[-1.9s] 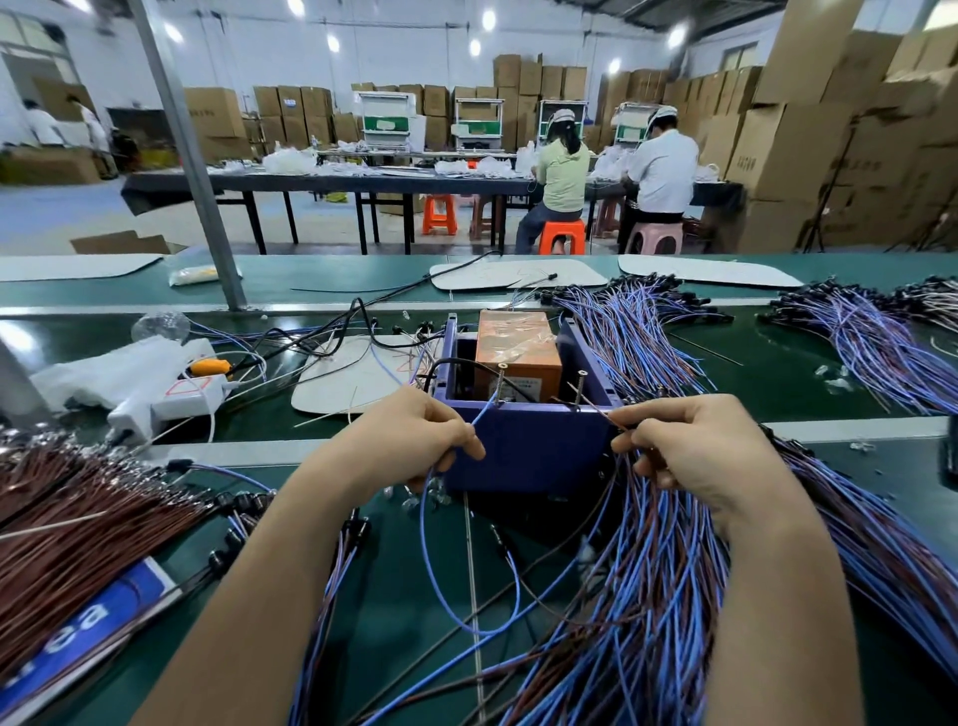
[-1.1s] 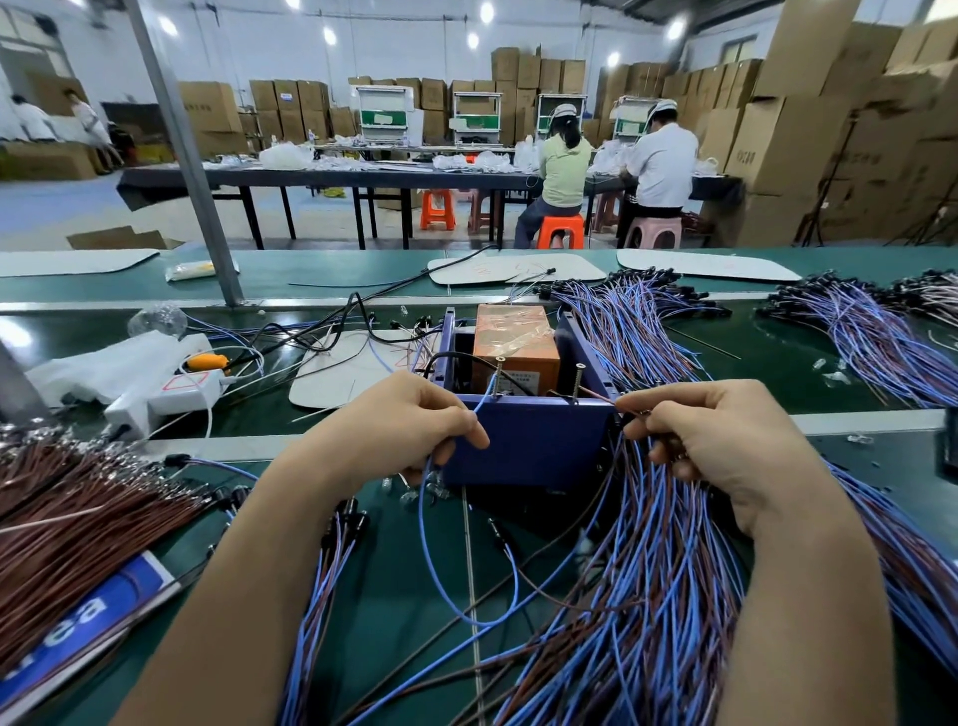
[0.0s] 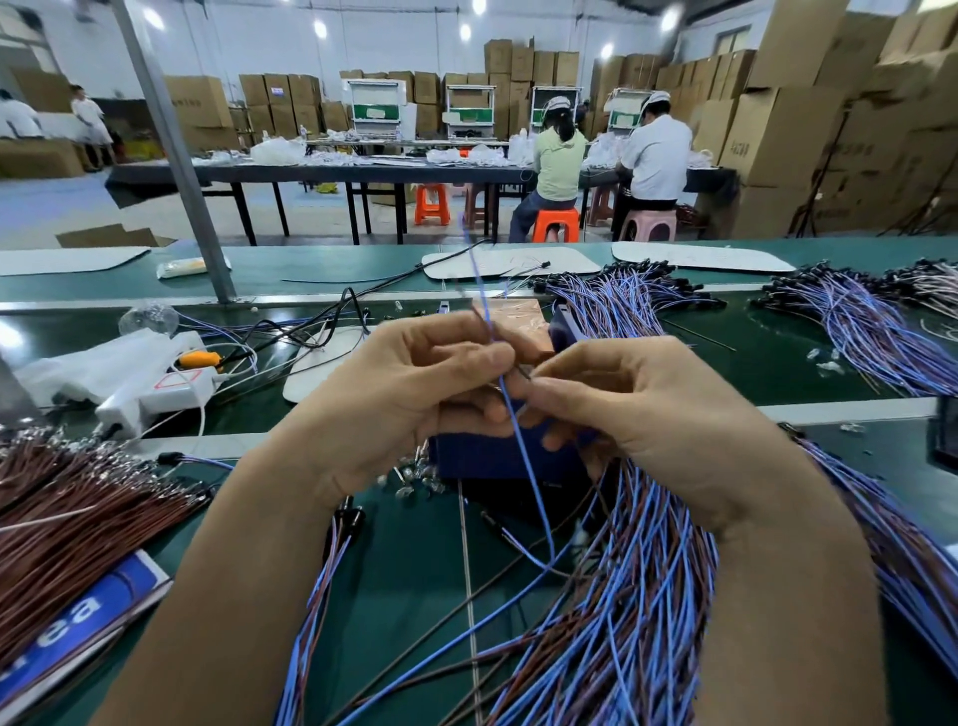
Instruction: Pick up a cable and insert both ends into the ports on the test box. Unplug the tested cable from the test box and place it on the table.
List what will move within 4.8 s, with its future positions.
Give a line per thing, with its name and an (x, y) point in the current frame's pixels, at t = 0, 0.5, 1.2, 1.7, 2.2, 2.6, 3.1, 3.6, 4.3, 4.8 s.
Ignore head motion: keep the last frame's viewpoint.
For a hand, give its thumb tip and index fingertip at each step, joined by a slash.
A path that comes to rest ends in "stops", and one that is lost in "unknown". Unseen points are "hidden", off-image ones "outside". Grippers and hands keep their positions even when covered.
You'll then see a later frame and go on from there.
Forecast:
blue and brown cable with black socket: (536, 491) (440, 245) hidden hidden hidden hidden hidden hidden hidden hidden
blue and brown cable with black socket: hidden hidden hidden (284, 480) (549, 345) (565, 461) (558, 604) (573, 565) (539, 581) (533, 582)
right hand: (514, 396)/(518, 401) (626, 369)/(635, 364) (656, 407)/(611, 392) (631, 401)/(589, 386) (604, 288)/(527, 339) (821, 283)/(728, 286) (557, 371)/(541, 427) (547, 380)/(530, 400) (618, 403)/(601, 383) (603, 397)/(591, 384)

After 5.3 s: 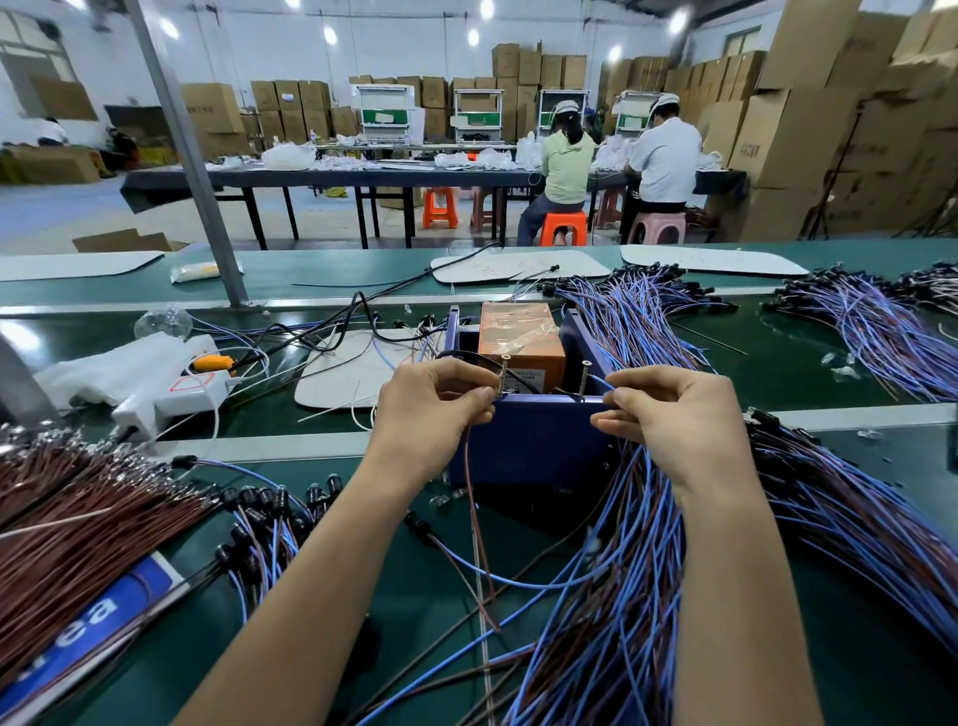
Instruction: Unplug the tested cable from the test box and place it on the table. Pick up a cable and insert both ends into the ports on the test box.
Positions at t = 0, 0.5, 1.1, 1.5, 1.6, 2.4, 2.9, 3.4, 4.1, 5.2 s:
blue and brown cable with black socket: (546, 587) (547, 586) (545, 573) (543, 578) (541, 577) (570, 555) (549, 339) (657, 513) hidden hidden
blue and brown cable with black socket: hidden hidden hidden hidden hidden hidden hidden hidden (355, 488) (695, 477)
left hand: (488, 393)/(501, 385) (484, 393)/(499, 384) (478, 397)/(499, 385) (481, 394)/(499, 384) (480, 395)/(498, 384) (536, 384)/(552, 358) unknown
right hand: (618, 396)/(608, 382) (615, 395)/(599, 393) (631, 394)/(606, 383) (616, 396)/(597, 381) (621, 398)/(601, 385) (547, 374)/(554, 366) (554, 422)/(549, 426) (681, 447)/(635, 425) (600, 368)/(568, 402) (786, 265)/(666, 317)

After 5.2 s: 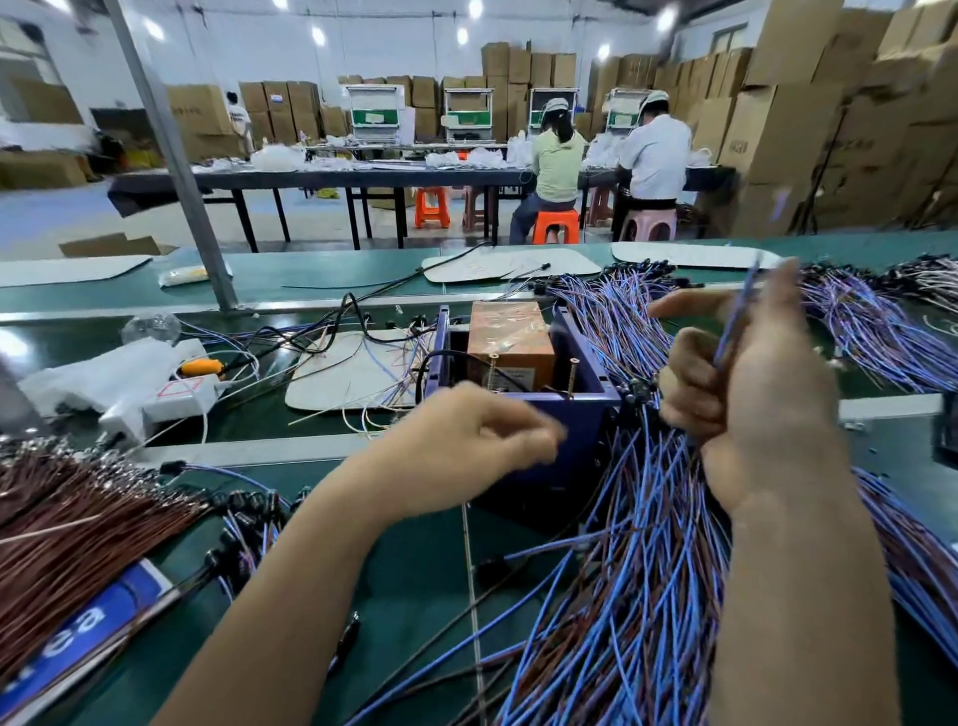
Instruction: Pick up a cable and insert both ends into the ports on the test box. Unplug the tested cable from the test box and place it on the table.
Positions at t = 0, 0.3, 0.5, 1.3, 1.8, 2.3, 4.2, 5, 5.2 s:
blue and brown cable with black socket: (681, 472) (628, 573) (630, 574) (609, 583) (577, 611) (577, 611) hidden hidden hidden
blue and brown cable with black socket: hidden hidden hidden hidden hidden hidden hidden (458, 492) (599, 384)
left hand: (553, 440)/(572, 441) (556, 363)/(580, 368) (556, 369)/(571, 381) (502, 362)/(518, 371) (473, 390)/(490, 408) (476, 390)/(492, 409) (376, 404)/(367, 422) (479, 379)/(453, 363) (503, 478)/(517, 474)
right hand: (767, 260)/(649, 314) (562, 348)/(555, 422) (566, 357)/(560, 401) (601, 362)/(589, 377) (609, 388)/(594, 389) (620, 384)/(603, 390) (641, 473)/(618, 441) (594, 280)/(508, 334) (664, 268)/(639, 289)

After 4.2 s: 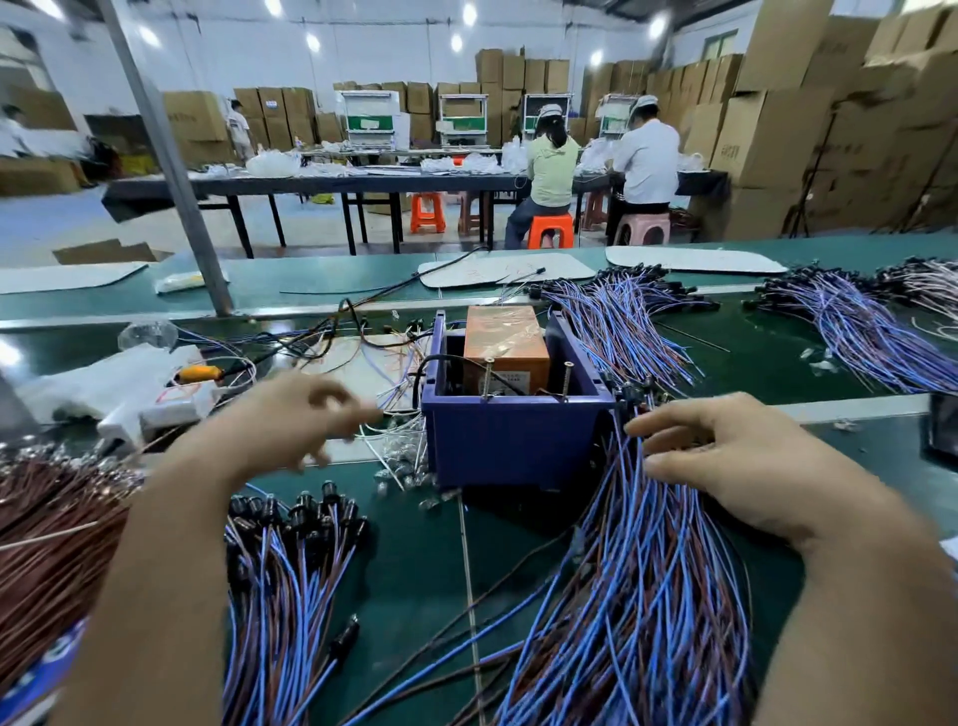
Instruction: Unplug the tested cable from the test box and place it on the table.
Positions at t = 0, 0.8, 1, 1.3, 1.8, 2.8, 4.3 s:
blue and brown cable with black socket: hidden (454, 492) (591, 386) (608, 459) (593, 574) (549, 612) (539, 603)
left hand: (374, 408)/(365, 426) (474, 383)/(449, 368) (499, 479)/(512, 475) (447, 512)/(457, 527) (546, 370)/(569, 393) (469, 388)/(486, 411) (464, 377)/(463, 398)
right hand: (634, 473)/(612, 442) (585, 286)/(503, 338) (652, 274)/(629, 294) (798, 284)/(746, 306) (542, 347)/(542, 419) (592, 396)/(575, 414) (610, 379)/(609, 387)

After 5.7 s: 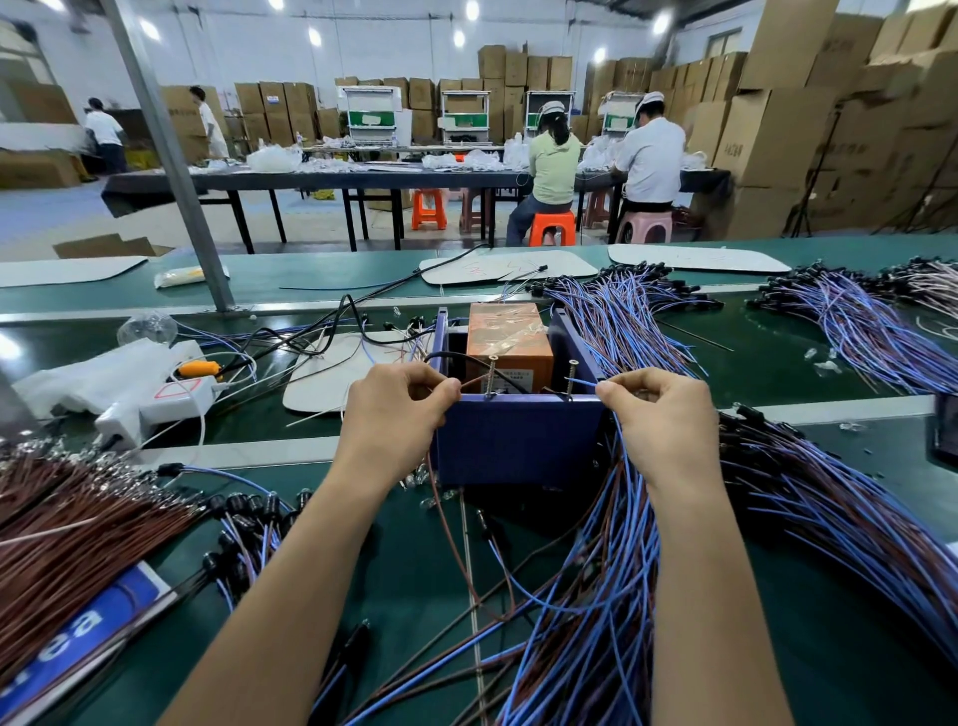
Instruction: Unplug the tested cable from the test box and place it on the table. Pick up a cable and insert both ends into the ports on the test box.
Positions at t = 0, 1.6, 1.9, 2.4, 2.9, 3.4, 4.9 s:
blue and brown cable with black socket: (542, 605) (464, 392) (651, 507) hidden hidden hidden hidden
blue and brown cable with black socket: hidden hidden hidden (323, 596) (403, 518) (598, 454) (536, 598)
right hand: (597, 379)/(600, 388) (649, 393)/(653, 385) (689, 453)/(624, 417) (598, 431)/(573, 420) (572, 307)/(492, 371) (694, 298)/(688, 320) (609, 395)/(597, 389)

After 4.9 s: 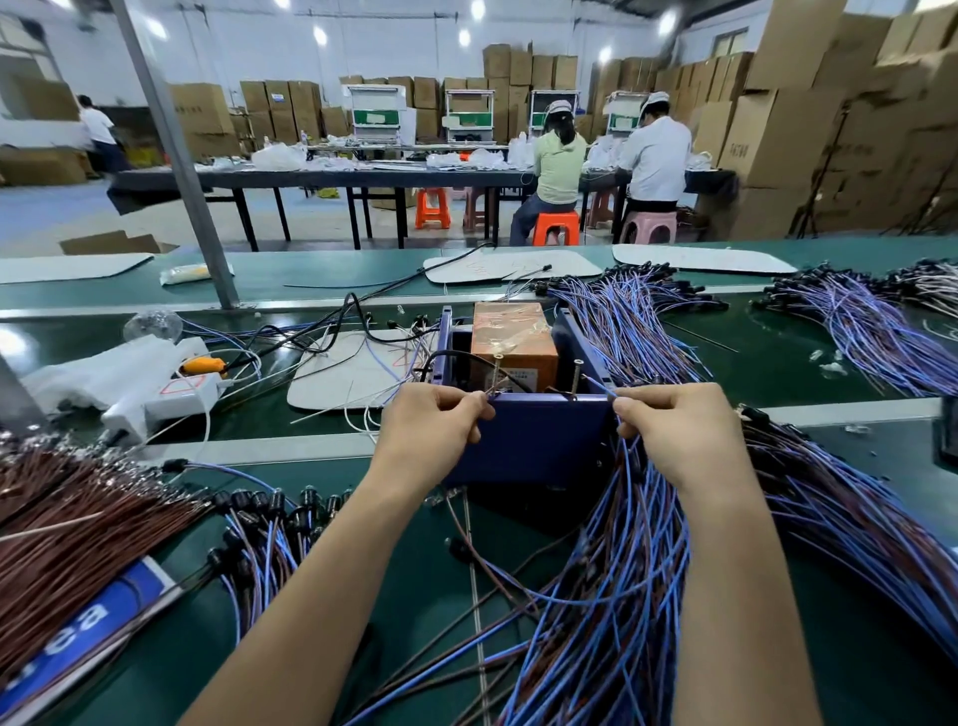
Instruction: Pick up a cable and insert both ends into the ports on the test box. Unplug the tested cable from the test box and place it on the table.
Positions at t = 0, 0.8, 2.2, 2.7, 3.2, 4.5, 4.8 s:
blue and brown cable with black socket: (539, 597) (539, 600) (548, 596) (562, 324) (655, 502) hidden hidden
blue and brown cable with black socket: hidden hidden hidden hidden hidden (452, 517) (619, 384)
left hand: (482, 386)/(498, 415) (479, 386)/(495, 413) (523, 363)/(542, 376) unknown
right hand: (614, 395)/(602, 389) (606, 398)/(588, 394) (567, 384)/(559, 399) (551, 400)/(549, 431) (709, 438)/(636, 394) (626, 304)/(555, 340) (651, 310)/(613, 353)

